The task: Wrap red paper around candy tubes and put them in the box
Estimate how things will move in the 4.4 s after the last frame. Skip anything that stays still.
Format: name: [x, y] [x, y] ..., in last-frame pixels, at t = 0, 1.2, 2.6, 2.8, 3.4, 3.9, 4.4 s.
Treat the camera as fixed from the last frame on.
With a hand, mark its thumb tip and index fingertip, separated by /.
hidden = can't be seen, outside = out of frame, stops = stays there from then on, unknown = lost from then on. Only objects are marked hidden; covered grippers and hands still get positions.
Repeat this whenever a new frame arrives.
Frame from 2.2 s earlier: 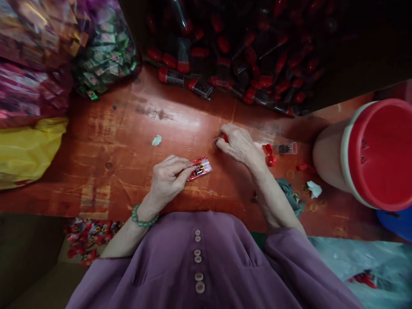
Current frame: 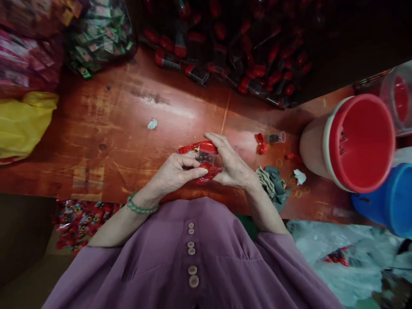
clear candy tube with red cap: [207, 154] [215, 161] [217, 158] [216, 158] [216, 154] [211, 157] [205, 164]
red printed wrapper sleeve: [207, 173] [212, 188] [202, 181] [203, 180] [175, 151] [195, 151] [203, 152]
left hand: [211, 170]/[207, 179] [217, 187]/[219, 192] [205, 183]/[206, 185] [207, 181]/[207, 185] [176, 153]/[174, 155] [197, 146]/[196, 148] [199, 141]/[211, 148]
right hand: [202, 174]/[202, 135] [204, 175]/[211, 145] [206, 172]/[212, 143] [205, 171]/[212, 141] [205, 169]/[213, 138] [198, 173]/[206, 143] [194, 173]/[200, 147]

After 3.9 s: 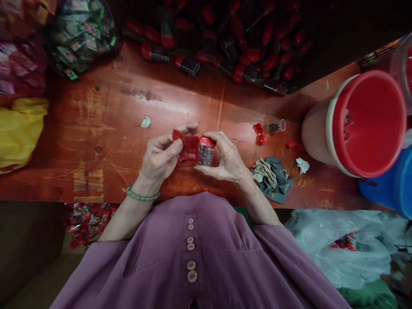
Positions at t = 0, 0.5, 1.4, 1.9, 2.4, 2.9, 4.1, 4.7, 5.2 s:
clear candy tube with red cap: [206, 152] [200, 160] [196, 153] [209, 141] [200, 148] [200, 154] [205, 151] [199, 149] [194, 144]
red printed wrapper sleeve: [187, 147] [195, 147] [173, 135] [186, 147] [182, 150] [184, 154] [184, 145] [185, 138] [176, 131]
left hand: [188, 141]/[189, 144] [190, 136]/[203, 142] [173, 136]/[172, 135] [176, 148]/[181, 149] [180, 150]/[182, 149] [186, 156]/[185, 155] [197, 152]/[196, 155] [197, 149]/[197, 147] [188, 136]/[189, 137]
right hand: [194, 168]/[199, 137] [190, 169]/[193, 143] [191, 173]/[194, 132] [207, 145]/[208, 135] [194, 156]/[188, 144] [196, 159]/[183, 150] [197, 155]/[195, 147] [204, 141]/[202, 143] [195, 146]/[192, 138]

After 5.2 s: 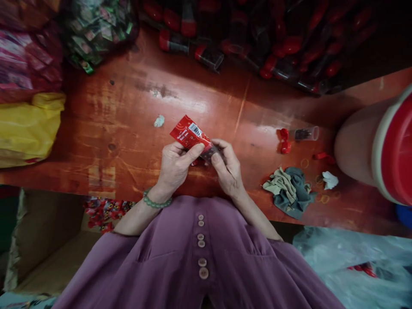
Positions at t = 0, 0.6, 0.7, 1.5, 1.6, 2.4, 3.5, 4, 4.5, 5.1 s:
clear candy tube with red cap: [209, 152] [210, 146] [211, 145] [203, 146] [205, 144] [210, 153] [214, 159] [206, 155] [214, 154] [231, 177]
red printed wrapper sleeve: [191, 136] [194, 128] [195, 126] [187, 127] [196, 131] [204, 147] [211, 155] [206, 153] [214, 154] [231, 176]
left hand: [204, 144]/[204, 144] [213, 140]/[215, 141] [214, 138]/[214, 141] [206, 134]/[209, 133] [211, 139]/[215, 136] [220, 157]/[225, 151] [233, 167]/[238, 162] [223, 165]/[221, 151] [221, 157]/[222, 141] [229, 178]/[237, 166]
right hand: [210, 154]/[207, 144] [206, 153]/[205, 149] [207, 151]/[209, 144] [204, 155]/[199, 142] [206, 154]/[204, 146] [216, 164]/[224, 159] [223, 170]/[223, 161] [217, 160]/[217, 155] [219, 156]/[213, 145] [243, 171]/[228, 174]

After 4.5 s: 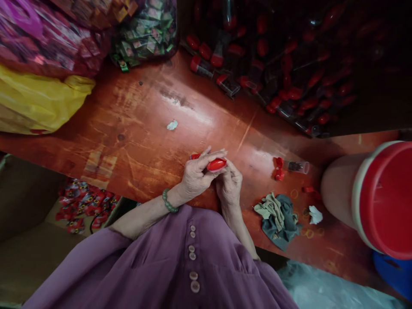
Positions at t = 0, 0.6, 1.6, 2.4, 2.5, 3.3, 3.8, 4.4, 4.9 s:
clear candy tube with red cap: [217, 166] [229, 190] [222, 172] [220, 165] [220, 164] [155, 197] hidden hidden hidden
red printed wrapper sleeve: [217, 165] [229, 189] [222, 169] [220, 162] [221, 161] [157, 196] hidden hidden hidden
stack of red wrappers: [197, 158] [197, 158] [197, 158] [197, 158] [197, 158] [197, 158] [201, 162] [201, 159] [205, 159]
left hand: [224, 169]/[228, 155] [227, 191]/[236, 181] [230, 166]/[234, 176] [229, 160]/[229, 179] [229, 159]/[228, 178] [161, 201]/[169, 196] [73, 227]/[69, 205] [205, 198]/[207, 189] [202, 167]/[206, 168]
right hand: [222, 168]/[217, 157] [243, 186]/[227, 187] [217, 189]/[242, 172] [221, 179]/[226, 170] [221, 178]/[224, 170] [214, 175]/[217, 165] [214, 168]/[216, 160] [212, 170]/[205, 165] [218, 151]/[215, 149]

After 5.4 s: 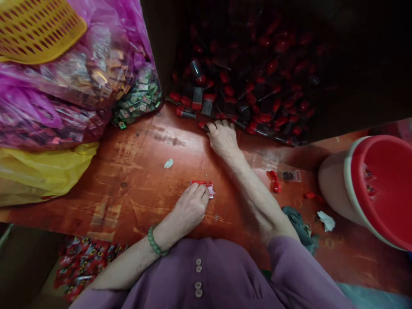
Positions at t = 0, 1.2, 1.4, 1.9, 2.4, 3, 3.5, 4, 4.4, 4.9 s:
clear candy tube with red cap: [209, 127] [227, 203] [224, 205] [227, 210] [230, 215] [225, 211] [225, 211] [216, 195] [213, 193] [212, 193]
red printed wrapper sleeve: [204, 190] [209, 196] [209, 199] [212, 212] [212, 215] [207, 212] [213, 211] [198, 186] [194, 179] [195, 180]
left hand: [205, 198]/[210, 196] [212, 203]/[213, 201] [213, 205]/[213, 202] [214, 210]/[216, 212] [215, 214]/[217, 217] [218, 217]/[218, 218] [222, 209]/[220, 211] [211, 194]/[209, 194] [206, 190]/[204, 187] [205, 192]/[201, 186]
right hand: [211, 134]/[208, 130] [231, 207]/[219, 197] [225, 209]/[216, 199] [228, 215]/[211, 203] [230, 222]/[214, 205] [223, 214]/[212, 207] [225, 210]/[217, 204] [215, 198]/[210, 187] [211, 199]/[208, 185] [210, 197]/[209, 186]

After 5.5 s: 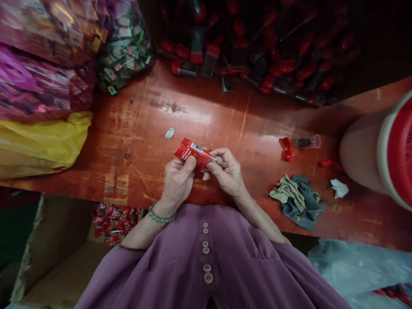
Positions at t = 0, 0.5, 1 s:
clear candy tube with red cap: [205, 160] [181, 182] hidden
red printed wrapper sleeve: [192, 154] [175, 181] hidden
left hand: [197, 157]/[202, 156] [184, 187]/[189, 180] [112, 218]/[107, 208]
right hand: [206, 163]/[210, 159] [184, 201]/[196, 191] [212, 168]/[208, 161]

